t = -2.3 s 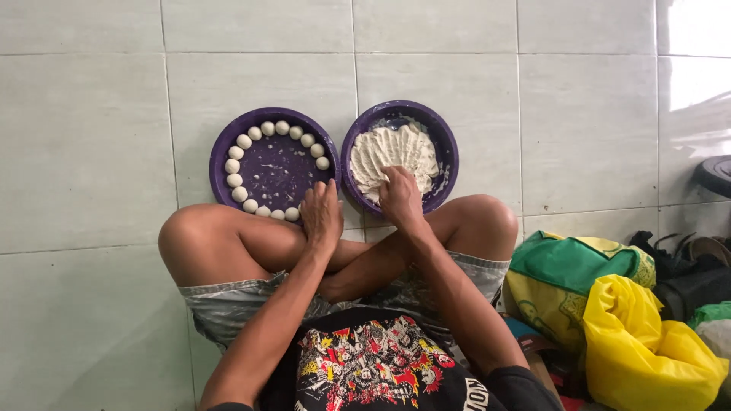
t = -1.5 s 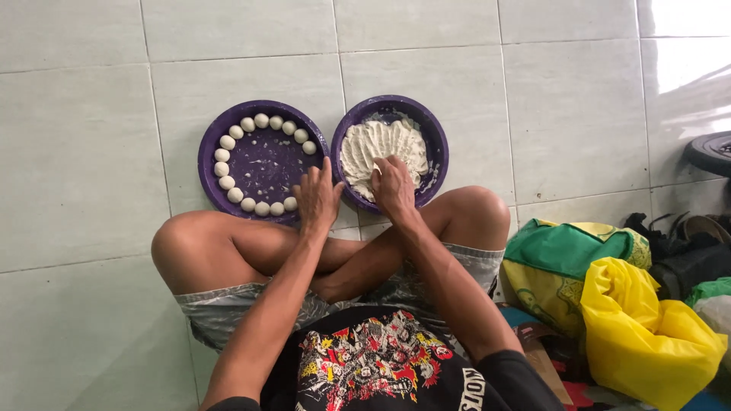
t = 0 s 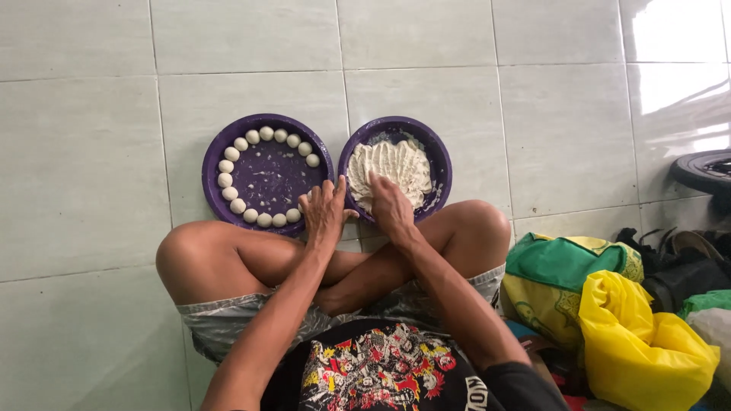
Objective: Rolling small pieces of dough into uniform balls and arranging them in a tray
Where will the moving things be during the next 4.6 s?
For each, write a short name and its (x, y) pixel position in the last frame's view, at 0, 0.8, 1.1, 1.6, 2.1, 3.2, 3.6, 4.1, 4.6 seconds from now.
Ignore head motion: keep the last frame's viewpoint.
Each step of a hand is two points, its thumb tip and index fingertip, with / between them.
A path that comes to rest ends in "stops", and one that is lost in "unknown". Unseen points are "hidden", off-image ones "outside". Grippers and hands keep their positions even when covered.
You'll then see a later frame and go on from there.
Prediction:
right hand: (374, 199)/(375, 180) (370, 198)/(375, 191) (379, 172)/(389, 163) (362, 192)/(372, 188) (384, 190)/(382, 181) (363, 187)/(376, 182) (371, 195)/(377, 188) (373, 200)/(376, 198) (373, 195)/(370, 193)

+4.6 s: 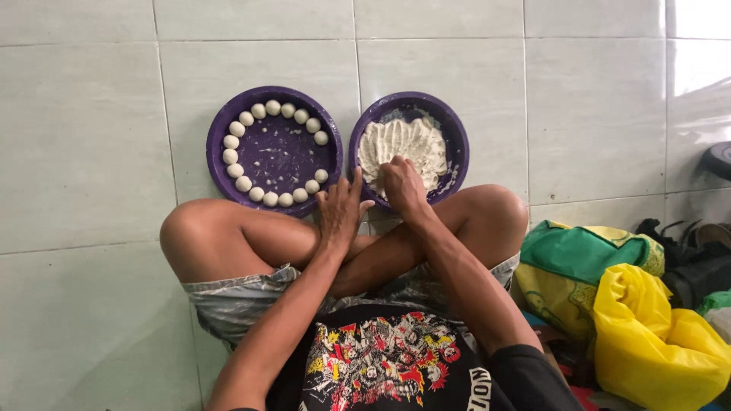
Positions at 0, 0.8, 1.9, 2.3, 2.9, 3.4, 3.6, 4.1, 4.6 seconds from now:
left hand: (374, 204)/(358, 170) (374, 206)/(358, 171) (372, 199)/(357, 172) (363, 192)/(357, 173) (358, 190)/(355, 172) (356, 188)/(355, 171) (356, 188)/(355, 171) (364, 185)/(360, 166) (372, 179)/(371, 174)
right hand: (383, 178)/(380, 176) (387, 177)/(385, 178) (392, 154)/(387, 154) (382, 156)/(382, 142) (392, 145)/(376, 151) (388, 159)/(381, 147) (380, 161)/(379, 147) (370, 181)/(369, 151) (372, 181)/(369, 148)

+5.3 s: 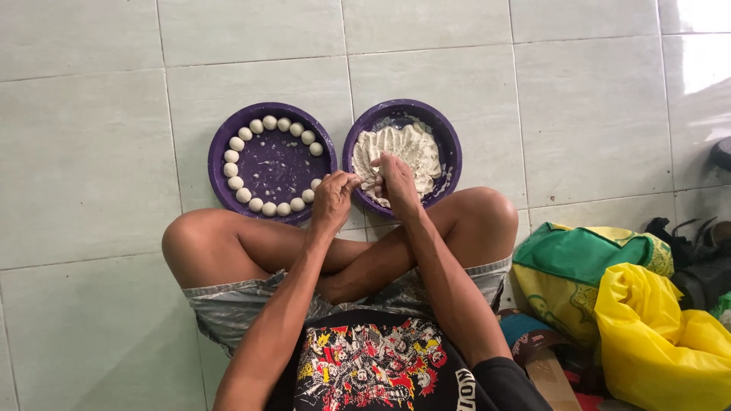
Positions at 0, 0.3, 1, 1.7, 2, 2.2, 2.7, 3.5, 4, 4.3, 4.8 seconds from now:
left hand: (360, 178)/(362, 182) (369, 182)/(364, 184) (351, 173)/(356, 176) (337, 170)/(343, 166) (329, 172)/(336, 157) (325, 183)/(326, 162) (329, 192)/(329, 168) (345, 167)/(336, 146) (352, 191)/(350, 159) (340, 185)/(335, 154) (348, 199)/(342, 169)
right hand: (383, 152)/(374, 163) (377, 157)/(376, 152) (392, 145)/(374, 158) (395, 158)/(388, 155) (377, 165)/(379, 154) (356, 179)/(364, 160) (357, 174)/(352, 173) (362, 162)/(347, 145) (366, 156)/(358, 137) (360, 181)/(344, 162) (346, 176)/(339, 155)

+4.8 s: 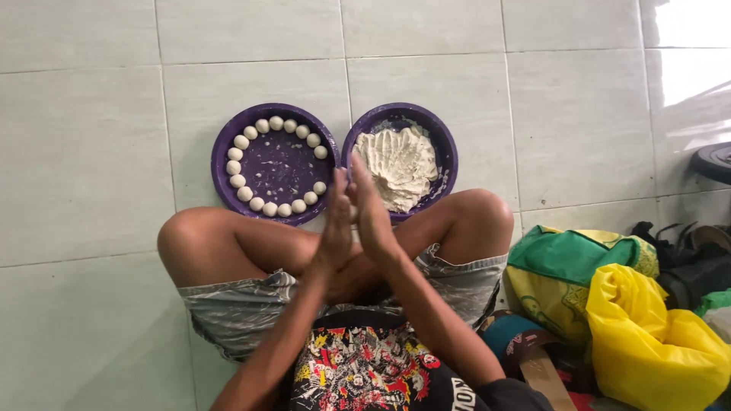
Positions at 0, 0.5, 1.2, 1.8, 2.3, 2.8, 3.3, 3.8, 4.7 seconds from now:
left hand: (348, 200)/(341, 171) (351, 204)/(347, 170) (330, 193)/(338, 159) (364, 202)/(355, 160) (344, 186)/(344, 148) (337, 180)/(331, 144) (357, 200)/(341, 168) (338, 203)/(339, 163) (346, 209)/(344, 164)
right hand: (348, 177)/(341, 156) (367, 173)/(359, 152) (366, 183)/(346, 165) (378, 173)/(365, 149) (353, 183)/(355, 157) (352, 190)/(348, 166) (374, 176)/(362, 145) (389, 163)/(370, 133) (350, 198)/(336, 174)

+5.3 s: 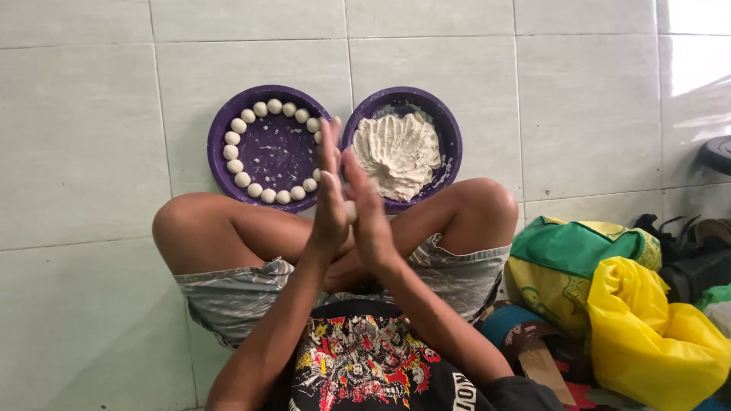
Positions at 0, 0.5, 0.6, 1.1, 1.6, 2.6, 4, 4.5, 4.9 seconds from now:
small white dough ball: (349, 211) (356, 212) (366, 211) (365, 205) (368, 204) (363, 202) (361, 210) (342, 216) (350, 214)
left hand: (325, 177)/(327, 125) (334, 191)/(335, 141) (352, 206)/(350, 164) (350, 203)/(350, 158) (355, 207)/(360, 162) (346, 207)/(355, 162) (339, 198)/(346, 144) (323, 187)/(323, 132) (331, 189)/(323, 133)
right hand: (371, 175)/(352, 146) (386, 162)/(368, 129) (406, 145)/(387, 109) (396, 152)/(378, 121) (392, 150)/(371, 127) (393, 159)/(376, 129) (392, 163)/(377, 125) (357, 178)/(349, 138) (367, 173)/(366, 134)

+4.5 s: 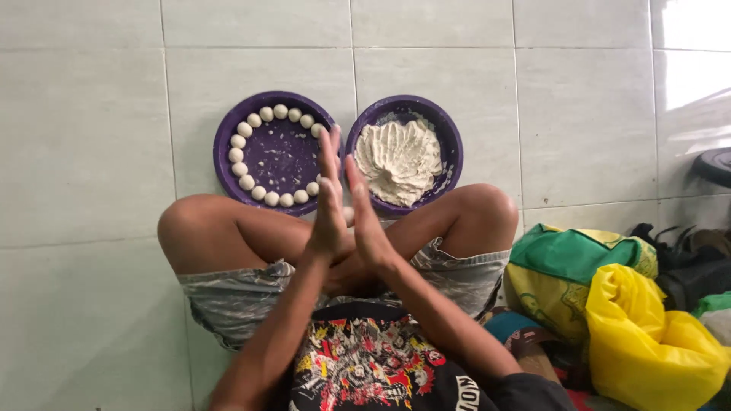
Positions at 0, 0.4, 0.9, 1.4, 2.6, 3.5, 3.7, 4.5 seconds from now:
small white dough ball: (348, 216) (356, 214) (354, 218) (352, 221) (368, 216) (349, 218) (340, 207) (351, 189)
left hand: (331, 186)/(331, 133) (339, 188)/(332, 134) (328, 197)/(324, 139) (330, 196)/(327, 132) (353, 209)/(348, 159) (308, 182)/(313, 129) (290, 162)/(295, 112) (358, 203)/(352, 179)
right hand: (365, 178)/(357, 140) (374, 174)/(373, 136) (392, 164)/(383, 117) (376, 178)/(361, 141) (393, 153)/(384, 117) (372, 181)/(353, 154) (368, 182)/(330, 175) (362, 180)/(358, 167)

